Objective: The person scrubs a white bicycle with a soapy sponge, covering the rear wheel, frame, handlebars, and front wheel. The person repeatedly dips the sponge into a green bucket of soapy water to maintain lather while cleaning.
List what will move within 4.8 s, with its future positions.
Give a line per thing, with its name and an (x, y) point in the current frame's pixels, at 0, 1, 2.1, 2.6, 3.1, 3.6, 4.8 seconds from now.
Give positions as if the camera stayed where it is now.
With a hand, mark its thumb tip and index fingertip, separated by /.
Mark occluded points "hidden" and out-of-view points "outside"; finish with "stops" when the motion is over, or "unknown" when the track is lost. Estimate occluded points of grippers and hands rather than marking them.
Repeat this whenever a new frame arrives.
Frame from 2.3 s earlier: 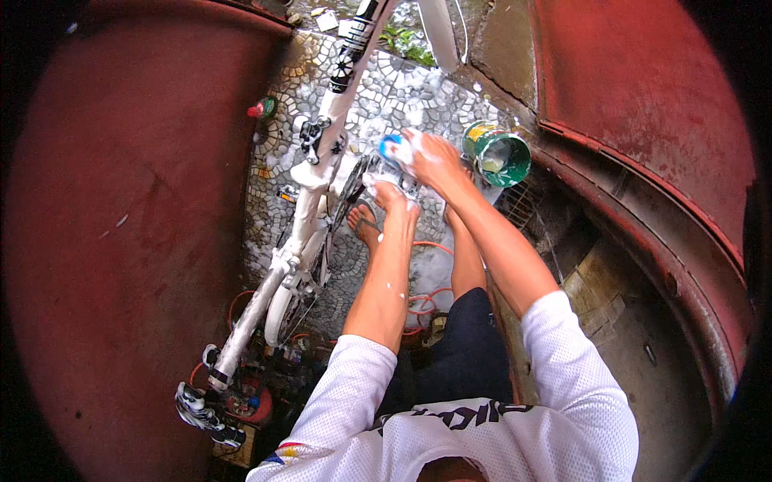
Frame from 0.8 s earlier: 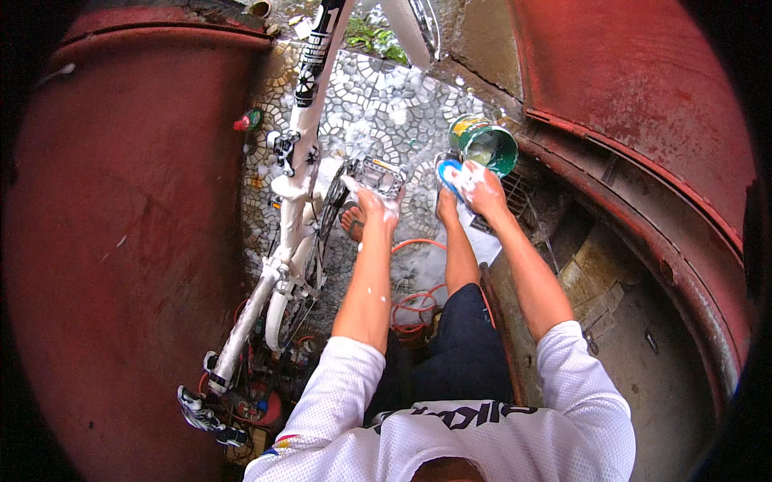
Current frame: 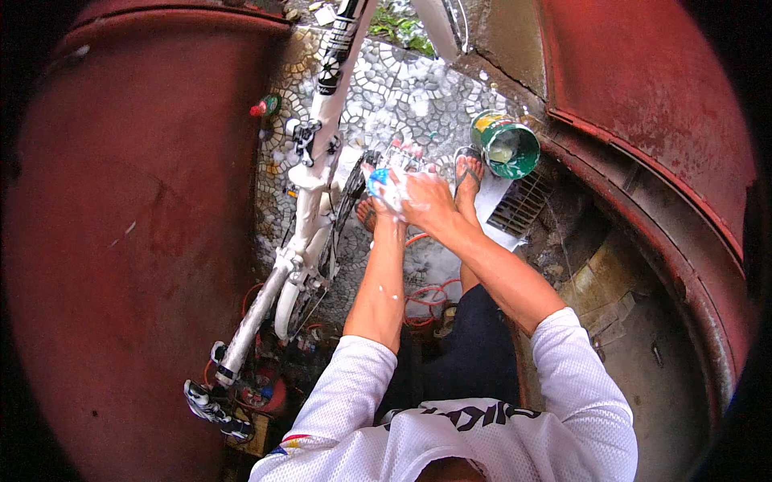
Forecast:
white folding bicycle: (312, 171) (321, 166) (342, 160) (292, 179) (315, 165) (358, 157) (373, 145)
blue scrub brush: (384, 184) (428, 167) (439, 134) (438, 168) (460, 141) (440, 179) (257, 171)
left hand: (372, 164)/(405, 145) (370, 161)/(398, 153) (385, 191)/(397, 188) (274, 319)/(269, 309) (278, 318)/(267, 310) (270, 333)/(261, 322) (274, 203)/(296, 188)
right hand: (402, 172)/(413, 161) (421, 170)/(436, 164) (439, 142)/(441, 118) (423, 196)/(423, 158) (445, 160)/(437, 136) (420, 198)/(425, 196) (255, 179)/(271, 161)

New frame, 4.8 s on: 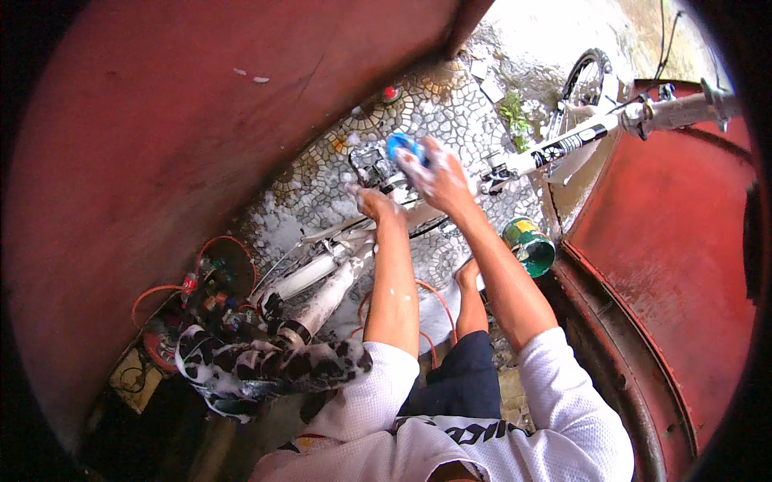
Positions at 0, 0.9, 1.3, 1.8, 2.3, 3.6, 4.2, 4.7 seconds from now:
white folding bicycle: (464, 193) (476, 193) (480, 191) (481, 191) (489, 189) (465, 201) (458, 203) (473, 188)
blue scrub brush: (405, 151) (374, 156) (378, 151) (368, 147) (393, 132) (386, 131) (389, 142) (336, 167)
left hand: (352, 180)/(368, 180) (365, 175)/(376, 161) (365, 175)/(378, 164) (374, 175)/(387, 164) (374, 172)/(387, 164) (395, 170)/(378, 167) (398, 168)/(384, 166) (395, 171)/(378, 169)
right hand: (405, 158)/(419, 152) (371, 157)/(385, 148) (372, 148)/(387, 144) (373, 148)/(384, 142) (379, 144)/(393, 137) (385, 133)/(398, 127) (383, 154)/(390, 139) (346, 173)/(352, 153)

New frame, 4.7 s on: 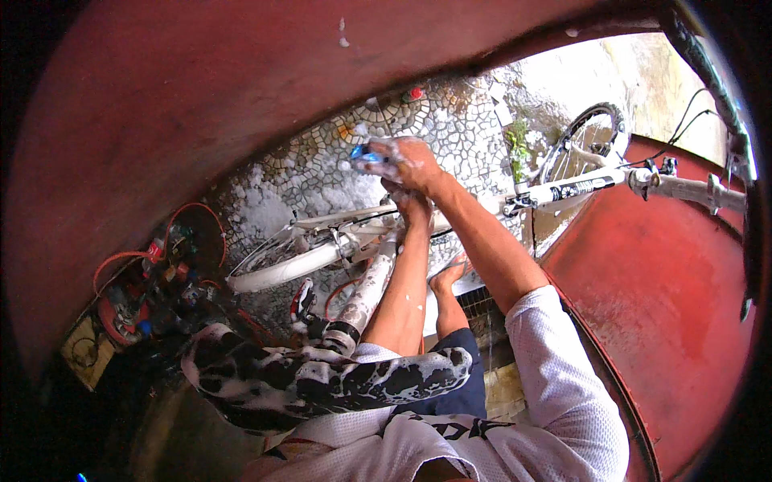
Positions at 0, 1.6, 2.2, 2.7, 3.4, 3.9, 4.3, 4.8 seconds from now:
white folding bicycle: (487, 207) (472, 217) (469, 216) (474, 213) (469, 215) (469, 214) (454, 220) (484, 208)
blue scrub brush: (368, 157) (418, 173) (404, 171) (428, 156) (427, 175) (409, 141) (405, 159) (526, 190)
left hand: (420, 174)/(401, 168) (373, 183)/(401, 166) (380, 173)/(403, 158) (378, 176)/(400, 163) (382, 175)/(396, 166) (399, 167)/(407, 157) (395, 171)/(412, 158) (478, 224)/(466, 189)
right hand: (379, 166)/(386, 147) (424, 184)/(419, 168) (416, 171)/(415, 153) (416, 178)/(414, 157) (439, 183)/(434, 165) (416, 161)/(417, 145) (426, 178)/(424, 164) (534, 205)/(538, 197)

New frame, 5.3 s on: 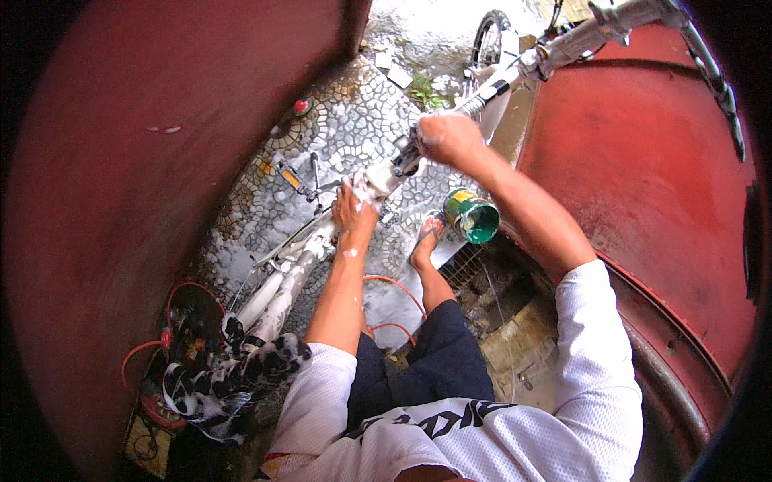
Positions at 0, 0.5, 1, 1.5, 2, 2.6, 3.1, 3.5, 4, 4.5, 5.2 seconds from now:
white folding bicycle: (382, 178) (366, 178) (347, 183) (377, 184) (390, 184) (397, 183) (393, 184) (389, 181) (386, 176) (376, 172) (415, 171)
blue scrub brush: (459, 197) (484, 227) hidden hidden hidden hidden hidden hidden hidden hidden hidden
yellow soapy sponge: hidden hidden hidden (514, 150) (452, 122) (456, 115) (433, 125) (400, 177) (430, 194) (431, 176) (510, 91)
left hand: (371, 194)/(355, 176) (369, 197)/(348, 178) (355, 204)/(346, 190) (371, 205)/(352, 178) (377, 207)/(358, 178) (385, 205)/(366, 177) (380, 203)/(363, 179) (383, 201)/(363, 178) (377, 196)/(362, 178) (373, 195)/(359, 175) (438, 140)/(414, 85)
right hand: (433, 132)/(440, 133) (489, 227)/(493, 223) (461, 224)/(461, 220) (516, 161)/(519, 132) (460, 118)/(447, 116) (455, 106)/(442, 104) (416, 109)/(418, 103) (407, 193)/(402, 182) (428, 208)/(426, 195) (427, 195)/(433, 178) (487, 96)/(496, 87)

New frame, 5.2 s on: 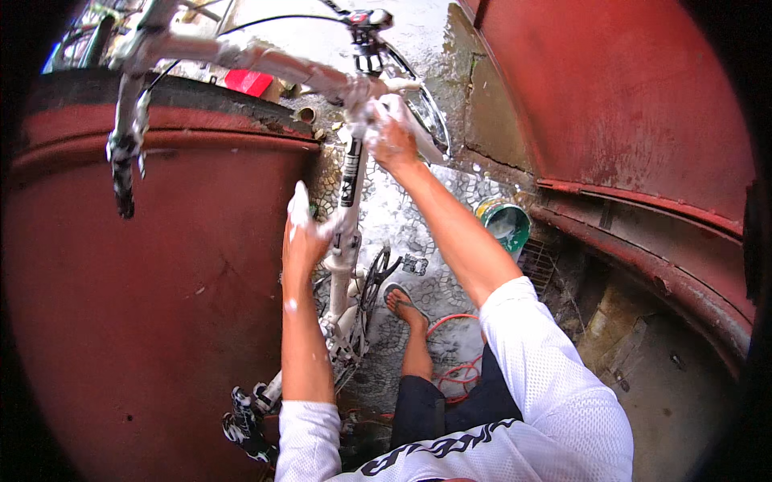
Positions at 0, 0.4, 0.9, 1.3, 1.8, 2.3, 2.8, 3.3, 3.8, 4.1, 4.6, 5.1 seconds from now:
white folding bicycle: (343, 247) (341, 212) (345, 202) (363, 190) (361, 185) (356, 177) (358, 174) (355, 172) (347, 176) (351, 167) (336, 177) (343, 178)
yellow soapy sponge: (381, 116) (391, 110) (398, 83) (394, 90) (462, 139) (432, 147) (443, 137) (422, 150) (444, 150) (448, 156) (449, 149) (449, 163)
left hand: (344, 213)/(302, 185) (361, 127)/(353, 126) (360, 133)/(353, 136) (370, 128)/(360, 134) (364, 130)/(357, 131) (354, 142)/(348, 140) (356, 143)/(350, 141) (348, 143)/(342, 142) (335, 144)/(330, 142) (338, 139)/(333, 135) (324, 155)/(321, 151) (335, 155)/(333, 152)
right hand: (365, 139)/(364, 126) (385, 112)/(393, 93) (398, 93)/(396, 85) (411, 101)/(412, 87) (463, 152)/(467, 140) (434, 155)/(432, 142) (441, 144)/(436, 138) (427, 155)/(421, 146) (445, 162)/(453, 152) (437, 161)/(444, 160) (444, 155)/(443, 158) (441, 170)/(443, 169)

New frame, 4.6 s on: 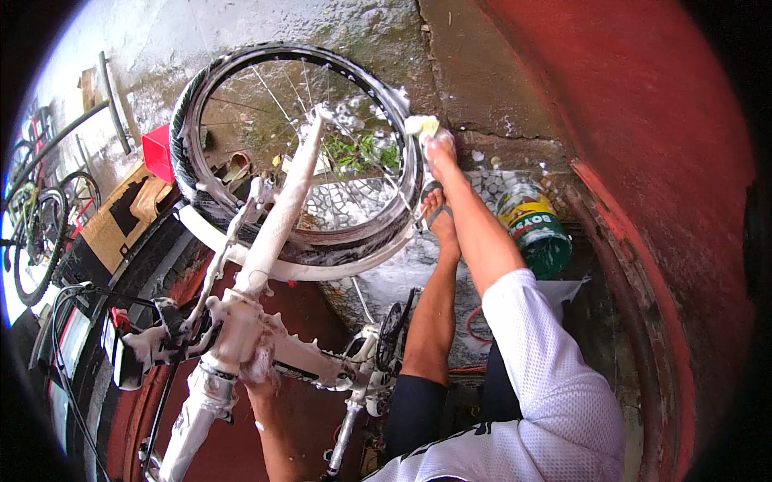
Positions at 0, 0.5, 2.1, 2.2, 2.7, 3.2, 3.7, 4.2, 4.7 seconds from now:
yellow soapy sponge: (422, 128) (429, 152) (335, 102) (211, 150) (183, 159) (318, 43) (382, 120) (459, 247) (349, 242)
left hand: (263, 349)/(258, 336) (271, 345)/(268, 331) (284, 348)/(283, 334) (288, 346)/(286, 332) (295, 356)/(287, 340) (292, 348)/(288, 333) (287, 346)/(285, 331) (328, 369)/(297, 370) (346, 237)/(348, 225)
right hand: (418, 141)/(418, 143) (422, 170)/(424, 162) (359, 115)/(350, 99) (256, 134)/(235, 117) (206, 157)/(188, 161) (305, 75)/(303, 73) (397, 135)/(390, 122) (464, 252)/(467, 229) (448, 207)/(441, 194)

